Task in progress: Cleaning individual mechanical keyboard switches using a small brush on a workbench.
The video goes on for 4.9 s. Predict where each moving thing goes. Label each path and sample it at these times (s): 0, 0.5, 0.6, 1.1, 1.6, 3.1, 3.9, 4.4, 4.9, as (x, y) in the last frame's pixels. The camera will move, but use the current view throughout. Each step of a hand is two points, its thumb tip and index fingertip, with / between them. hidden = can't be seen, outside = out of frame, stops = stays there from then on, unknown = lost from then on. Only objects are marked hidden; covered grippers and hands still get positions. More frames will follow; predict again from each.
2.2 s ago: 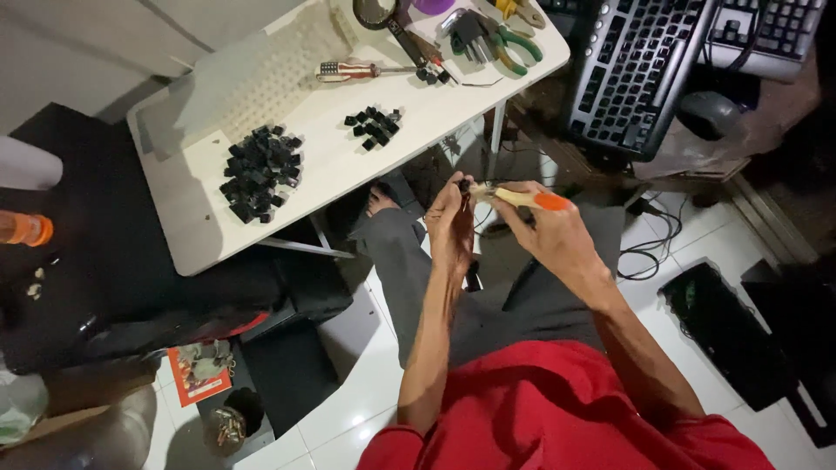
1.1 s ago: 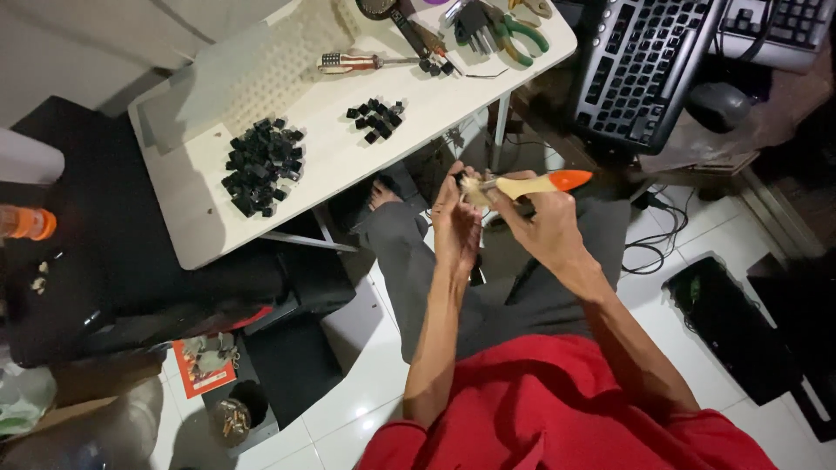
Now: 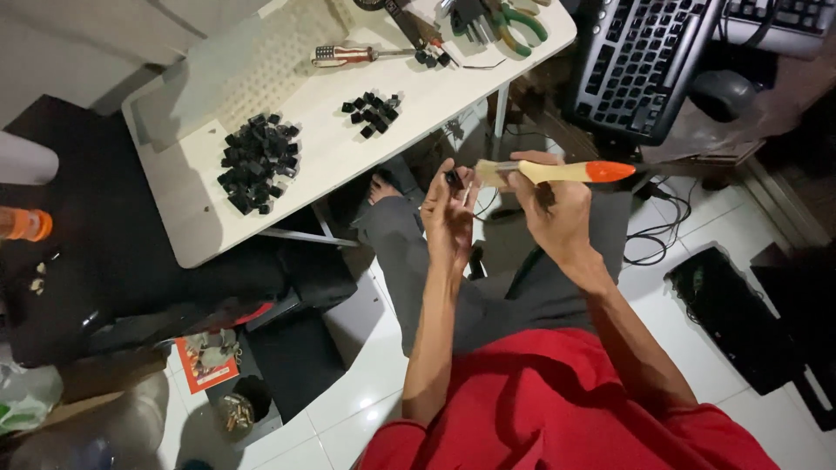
wooden brush with orange tip: (551, 172) (533, 178) (538, 174) (550, 166) (523, 174) (553, 181) (541, 180) (537, 179) (503, 182)
small black keycap: (452, 178) (461, 176) (462, 175) (462, 176) (462, 178) hidden (403, 110) stops
small black keycap: (430, 63) (430, 63) (430, 63) (430, 63) (430, 63) hidden (468, 184) (461, 187) (469, 193)
left hand: (441, 180)/(450, 162) (456, 180)/(460, 169) (457, 183)/(460, 168) (472, 186)/(473, 173) (459, 180)/(457, 163) (439, 70)/(433, 56) (473, 196)/(462, 177) (468, 196)/(459, 174) (472, 199)/(465, 172)
right hand: (516, 175)/(515, 166) (502, 182)/(499, 174) (500, 177)/(499, 171) (504, 172)/(505, 172) (498, 185)/(504, 179) (528, 190)/(533, 176) (512, 185)/(510, 179) (502, 188)/(506, 176) (482, 187)/(500, 184)

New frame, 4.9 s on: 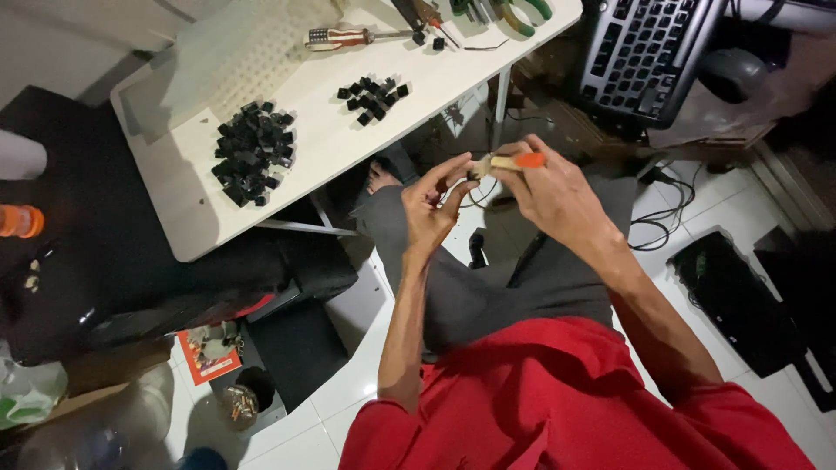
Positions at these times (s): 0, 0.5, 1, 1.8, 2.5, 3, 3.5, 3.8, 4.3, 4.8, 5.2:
wooden brush with orange tip: (507, 163) (509, 163) (511, 158) (509, 150) (525, 163) (543, 153) (544, 163) (536, 163) (533, 163) (521, 170) (514, 162)
right hand: (484, 169)/(503, 166) (487, 179)/(510, 188) (491, 181)/(528, 199) (512, 153)/(508, 144) (491, 184)/(495, 176) (505, 170)/(509, 156) (504, 172)/(511, 164) (502, 178)/(506, 170) (492, 172)/(501, 169) (494, 173)/(497, 170) (494, 166)/(499, 160)

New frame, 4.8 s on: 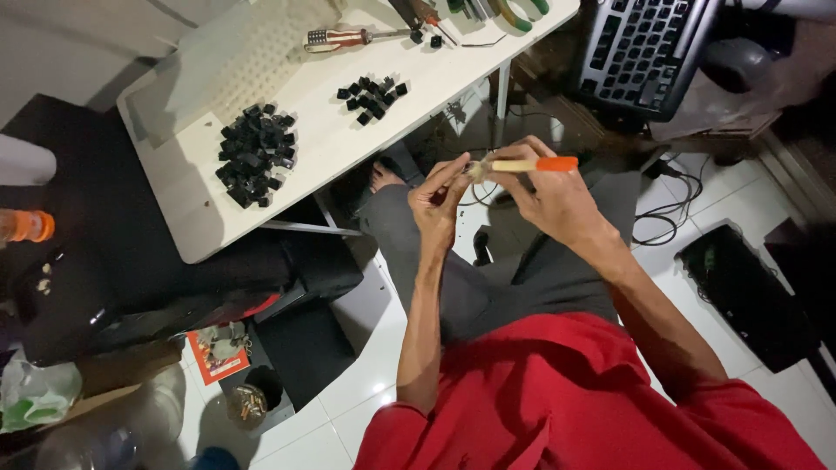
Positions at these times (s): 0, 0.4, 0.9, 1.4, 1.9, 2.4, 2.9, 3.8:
wooden brush with orange tip: (520, 166) (513, 158) (512, 153) (522, 161) (521, 155) (508, 148) (540, 150) (544, 155)
small black keycap: (468, 168) (472, 171) (473, 170) (470, 172) (468, 169) (471, 167) (394, 109) hidden
left hand: (471, 177)/(466, 157) (471, 181)/(464, 164) (469, 181)/(465, 163) (469, 177)/(464, 156) (465, 177)/(460, 155) (470, 174)/(466, 152) (400, 108)/(393, 93) (446, 43)/(434, 29)
right hand: (493, 170)/(496, 167) (493, 162)/(498, 156) (504, 159)/(505, 144) (490, 174)/(492, 164) (498, 168)/(500, 154) (506, 153)/(510, 147) (511, 168)/(536, 177) (508, 174)/(541, 185)

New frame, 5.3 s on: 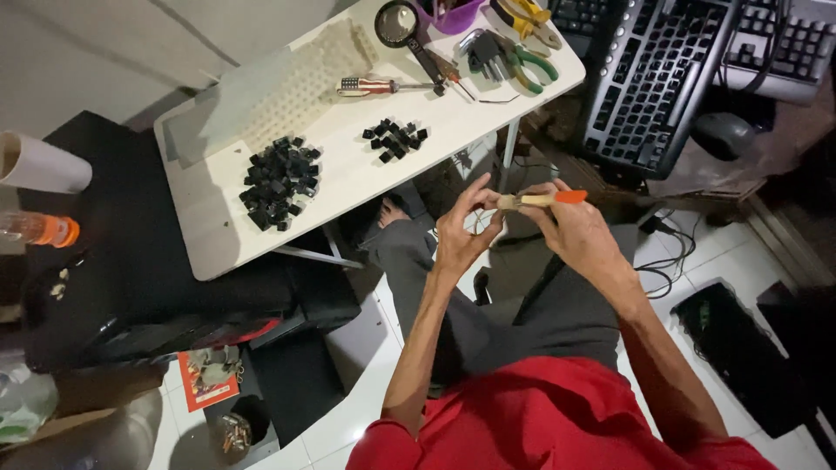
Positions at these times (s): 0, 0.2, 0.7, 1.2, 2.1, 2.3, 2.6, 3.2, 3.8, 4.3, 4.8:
wooden brush with orange tip: (539, 200) (538, 203) (556, 191) (537, 186) (528, 197) (548, 194) (541, 187) (521, 217) (534, 208) (521, 204) (533, 193)
small black keycap: (498, 209) (500, 210) (492, 203) (481, 200) (484, 199) (483, 199) (484, 200) (478, 198) stops
left hand: (501, 213)/(488, 175) (502, 213)/(485, 170) (488, 209)/(468, 171) (482, 206)/(455, 169) (484, 205)/(457, 166) (482, 206)/(457, 167) (482, 206)/(465, 168) (473, 206)/(464, 176) (462, 203)/(464, 184) (470, 200)/(470, 189) (469, 200)/(470, 189)
right hand: (524, 212)/(535, 206) (519, 210)/(528, 203) (524, 200)/(534, 195) (521, 204)/(538, 210) (513, 199)/(510, 191) (519, 195)/(516, 192) (506, 201)/(517, 193) (497, 233)/(509, 218) (508, 203)/(509, 193) (495, 206)/(501, 201) (501, 200)/(507, 190)

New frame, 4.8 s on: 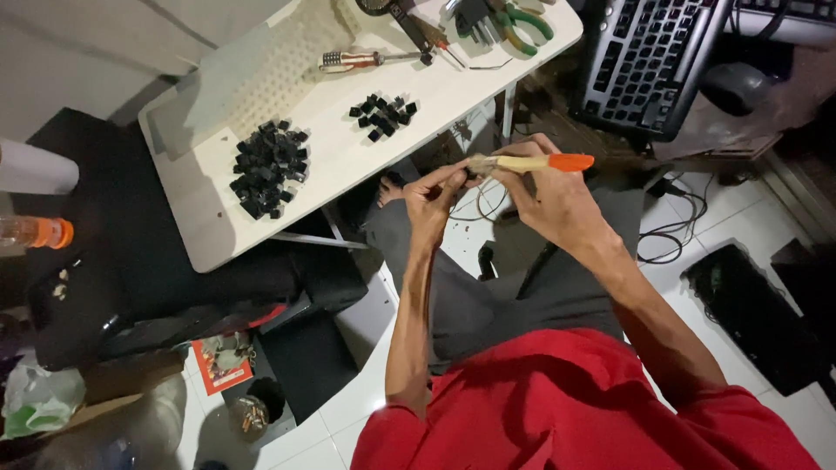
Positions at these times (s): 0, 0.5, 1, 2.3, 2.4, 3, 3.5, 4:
wooden brush with orange tip: (528, 163) (521, 163) (527, 150) (513, 163) (517, 169) (510, 173) (526, 164) (535, 183)
small black keycap: (469, 172) (469, 172) (464, 170) (459, 171) (460, 172) hidden hidden (428, 106)
left hand: (464, 175)/(464, 163) (463, 173)/(465, 162) (456, 167)/(463, 160) (450, 172)/(455, 169) (454, 173)/(457, 170) (457, 170)/(461, 166) (443, 154)/(449, 145) (441, 104)/(433, 94)
right hand: (494, 172)/(500, 161) (493, 173)/(497, 164) (508, 177)/(507, 174) (483, 167)/(501, 183) (483, 169)/(490, 175) (477, 178)/(473, 170) (498, 172)/(504, 170) (511, 194)/(518, 201)

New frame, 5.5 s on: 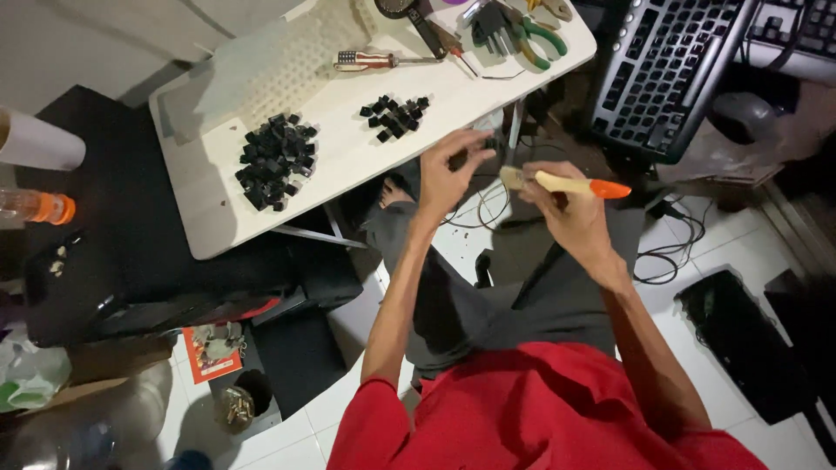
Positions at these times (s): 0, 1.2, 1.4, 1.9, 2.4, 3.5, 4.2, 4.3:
wooden brush with orange tip: (563, 184) (527, 168) (546, 161) (527, 170) (513, 174) (533, 170) (512, 182) (498, 179)
small black keycap: (491, 144) (475, 178) (473, 176) (472, 181) (472, 182) (463, 182) hidden hidden
left hand: (493, 149)/(491, 131) (477, 182)/(478, 166) (472, 183)/(474, 167) (470, 187)/(471, 174) (469, 190)/(469, 175) (462, 190)/(459, 175) (467, 188)/(475, 176) (463, 187)/(473, 176)
right hand: (524, 186)/(527, 174) (504, 182)/(507, 170) (510, 167)/(513, 158) (502, 184)/(502, 171) (508, 177)/(497, 163) (509, 185)/(505, 172) (486, 189)/(485, 180) (488, 185)/(488, 177)

